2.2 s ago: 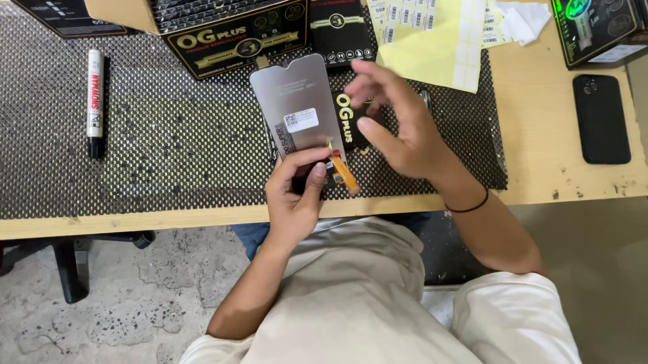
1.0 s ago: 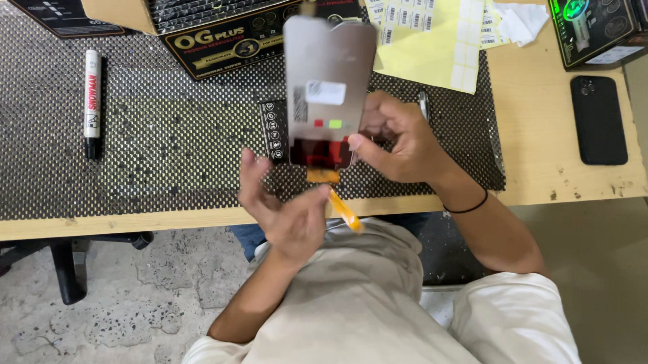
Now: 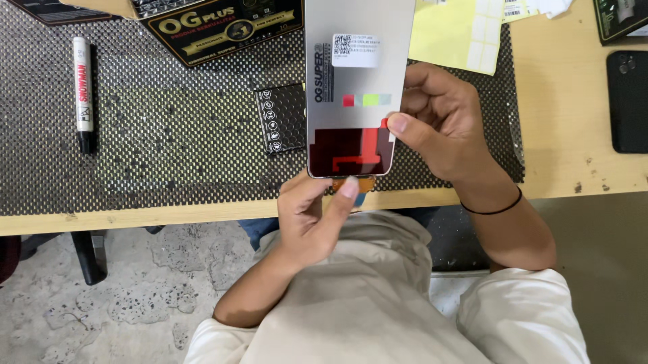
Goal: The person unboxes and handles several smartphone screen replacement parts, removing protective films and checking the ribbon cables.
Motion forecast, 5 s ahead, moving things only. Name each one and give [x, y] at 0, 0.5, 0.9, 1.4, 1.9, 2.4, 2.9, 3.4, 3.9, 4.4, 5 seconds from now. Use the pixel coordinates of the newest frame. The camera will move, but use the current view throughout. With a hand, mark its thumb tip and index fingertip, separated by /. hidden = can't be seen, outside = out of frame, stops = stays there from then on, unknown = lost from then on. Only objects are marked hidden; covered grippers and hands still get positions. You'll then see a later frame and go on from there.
silver-backed phone screen with ribbon cable: [356, 69] [353, 69] [347, 67] [342, 66] [384, 30] [378, 36] [374, 41] [367, 41] [319, 129] [322, 132] [291, 135]
left hand: [351, 181]/[342, 212] [346, 178]/[326, 207] [360, 176]/[355, 181] [361, 173]/[356, 168] [355, 212]/[351, 191] [369, 253]/[379, 245] [380, 270]/[395, 259] [392, 263]/[388, 242] [348, 164]/[360, 159] [331, 175]/[357, 159] [292, 160]/[292, 133]
right hand: [393, 115]/[382, 85] [386, 118]/[378, 88] [382, 115]/[369, 86] [375, 110]/[366, 87] [412, 73]/[404, 47] [413, 62]/[401, 39] [413, 68]/[399, 41] [403, 75]/[390, 50] [360, 125]/[344, 134] [358, 129]/[337, 132] [336, 152]/[321, 135]

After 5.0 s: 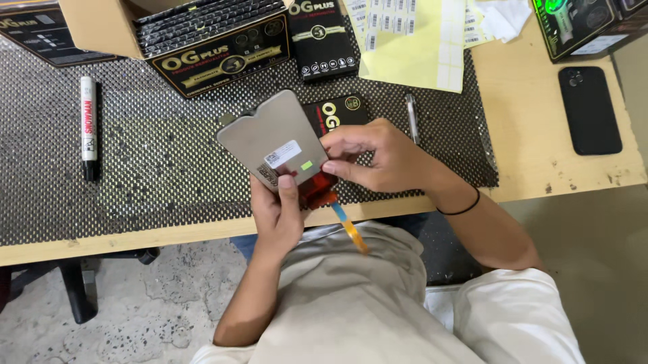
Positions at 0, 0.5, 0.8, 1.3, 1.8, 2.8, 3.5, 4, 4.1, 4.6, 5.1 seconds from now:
silver-backed phone screen with ribbon cable: [283, 154] [289, 152] [292, 156] [297, 157] [298, 158] [295, 160] [312, 168] [298, 167] [297, 163] [296, 175] [297, 179]
clear pen with black grip: [414, 126] [414, 126] [414, 126] [414, 126] [414, 126] [414, 126] [414, 126] [414, 126] [413, 130] [411, 192] [372, 190]
small white barcode sticker: hidden hidden [373, 36] [376, 30] [376, 47] [316, 168] [311, 158] [294, 153] [291, 148] [285, 160] [290, 168]
left hand: [285, 176]/[284, 152] [282, 170]/[286, 148] [287, 175]/[285, 147] [294, 174]/[293, 150] [295, 175]/[293, 148] [320, 183]/[291, 160] [333, 194]/[309, 171] [327, 186]/[299, 163] [320, 179]/[291, 159] [300, 175]/[287, 162] [303, 178]/[285, 159]
right hand: [324, 166]/[309, 152] [379, 42]/[382, 5] [368, 51]/[372, 32] [374, 40]/[373, 26] [375, 51]/[381, 51] [306, 165]/[318, 159] [299, 153]/[344, 104] [384, 138]/[397, 116] [397, 145]/[419, 125] [373, 181]/[393, 181] [313, 163]/[339, 182]

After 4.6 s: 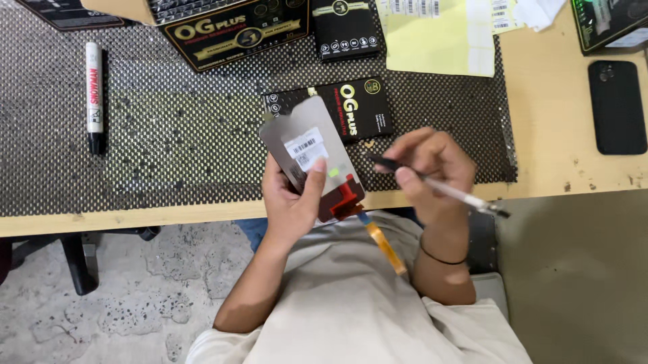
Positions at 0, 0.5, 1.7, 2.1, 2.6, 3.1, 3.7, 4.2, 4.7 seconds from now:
silver-backed phone screen with ribbon cable: [314, 160] [317, 165] [316, 167] [317, 168] [318, 168] [318, 166] [331, 158] [388, 74] outside
clear pen with black grip: [437, 185] [399, 181] [396, 181] [397, 180] [400, 182] [401, 182] [414, 113] [416, 121] [416, 121]
small white barcode sticker: [304, 144] [311, 152] [310, 155] [311, 156] [312, 158] [311, 155] [329, 139] [394, 38] outside
left hand: [318, 160]/[305, 146] [323, 164]/[305, 143] [321, 165]/[304, 152] [320, 167]/[305, 155] [325, 168]/[307, 157] [322, 165]/[307, 151] [336, 158]/[318, 133] [402, 80]/[381, 25] [369, 156]/[354, 55]
right hand: [396, 171]/[417, 172] [335, 149]/[361, 170] [338, 140]/[354, 171] [340, 141]/[354, 170] [344, 140]/[360, 168] [343, 138]/[362, 172] [410, 121]/[424, 93] [421, 33]/outside outside

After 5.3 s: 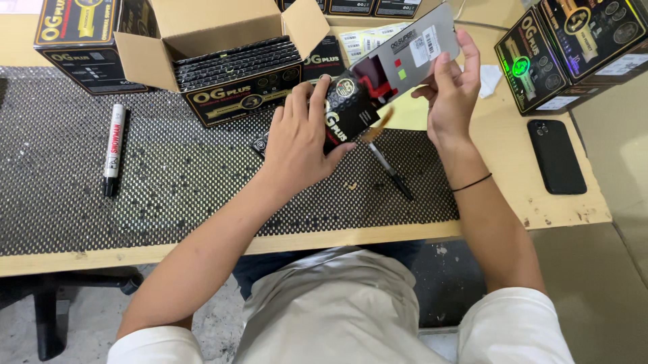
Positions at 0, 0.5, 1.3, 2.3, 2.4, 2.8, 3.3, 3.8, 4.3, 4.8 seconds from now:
silver-backed phone screen with ribbon cable: [403, 59] [367, 78] hidden hidden hidden hidden hidden hidden hidden hidden
flat black OG Plus box: [319, 119] [309, 110] [249, 8] [231, 48] [233, 50] [232, 58] stops
flat black OG Plus box: [324, 59] [324, 59] [324, 59] [329, 84] [332, 91] [337, 95] [347, 110] [318, 111] [326, 126] [273, 177]
left hand: [355, 144]/[324, 79] [345, 135]/[318, 69] [230, 8]/outside [256, 49]/[245, 44] [256, 48]/[237, 29] [306, 73]/[287, 77] [381, 170]/[333, 64] [338, 134]/[337, 68] [359, 160]/[352, 81] [338, 179]/[311, 130]
right hand: [443, 54]/[459, 34] [410, 74]/[419, 59] [389, 92]/[388, 76] [341, 109]/[348, 101] [358, 106]/[363, 99] [349, 113]/[359, 106] [339, 174]/[343, 160] [385, 107]/[376, 118] [380, 114]/[373, 118] [431, 63]/[424, 78]

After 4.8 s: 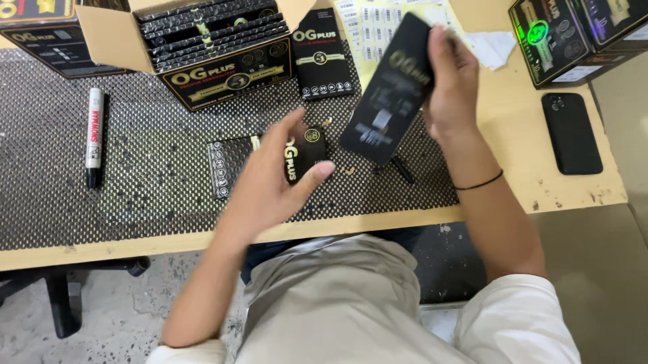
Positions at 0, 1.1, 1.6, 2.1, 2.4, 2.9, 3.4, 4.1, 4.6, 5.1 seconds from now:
black phone screen: [393, 89] [308, 151] [308, 140] [316, 143] [323, 147] [324, 147] [315, 145] [311, 137] [309, 140] [353, 169]
clear OG Plus protective film: [393, 89] [305, 192] [374, 217] [382, 221] [381, 222] [378, 224] [373, 226] [375, 214] [373, 213] [387, 174]
left hand: [331, 166]/[302, 111] [336, 202]/[301, 164] [324, 204]/[295, 165] [338, 215]/[302, 167] [327, 213]/[301, 174] [327, 213]/[302, 177] [324, 211]/[295, 169] [329, 208]/[296, 164] [331, 212]/[296, 163] [344, 214]/[340, 173]
right hand: [436, 30]/[428, 48] [326, 228]/[335, 230] [442, 209]/[441, 203] [444, 209]/[443, 208] [439, 214]/[438, 211] [435, 215]/[433, 214] [427, 218]/[425, 216] [432, 205]/[432, 203] [430, 203]/[430, 202] [448, 150]/[446, 154]

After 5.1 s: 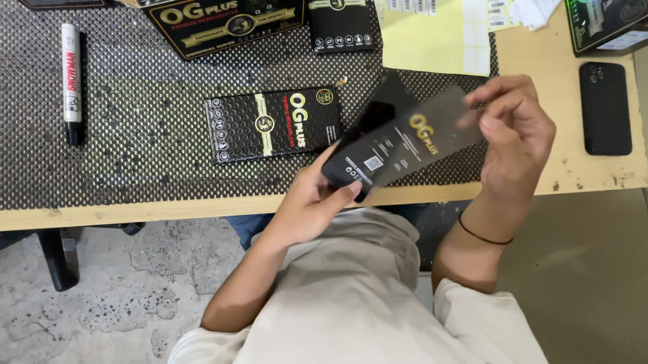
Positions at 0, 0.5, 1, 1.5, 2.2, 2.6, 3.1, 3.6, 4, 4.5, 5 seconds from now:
black phone screen: [373, 136] [380, 173] [335, 166] [303, 177] [361, 153] [350, 123] [360, 131] [356, 126] [359, 126] [366, 144] [411, 165]
clear OG Plus protective film: [410, 144] [387, 155] [343, 143] [306, 166] [380, 173] [379, 198] [387, 155] [356, 126] [359, 126] [366, 144] [411, 165]
left hand: [360, 186]/[356, 139] [327, 167]/[349, 153] [256, 128]/[296, 134] [215, 133]/[269, 136] [309, 178]/[332, 192] [318, 198]/[316, 142] [339, 191]/[338, 171] [333, 183]/[339, 149] [333, 179]/[339, 149] [329, 190]/[339, 167] [339, 193]/[358, 146]
right hand: [485, 120]/[481, 125] [458, 115]/[458, 119] [450, 128]/[447, 129] [415, 164]/[416, 166] [471, 176]/[469, 176] [466, 171]/[461, 171] [475, 132]/[471, 131] [378, 178]/[363, 179] [364, 174]/[354, 169] [455, 105]/[433, 89] [450, 151]/[455, 130]

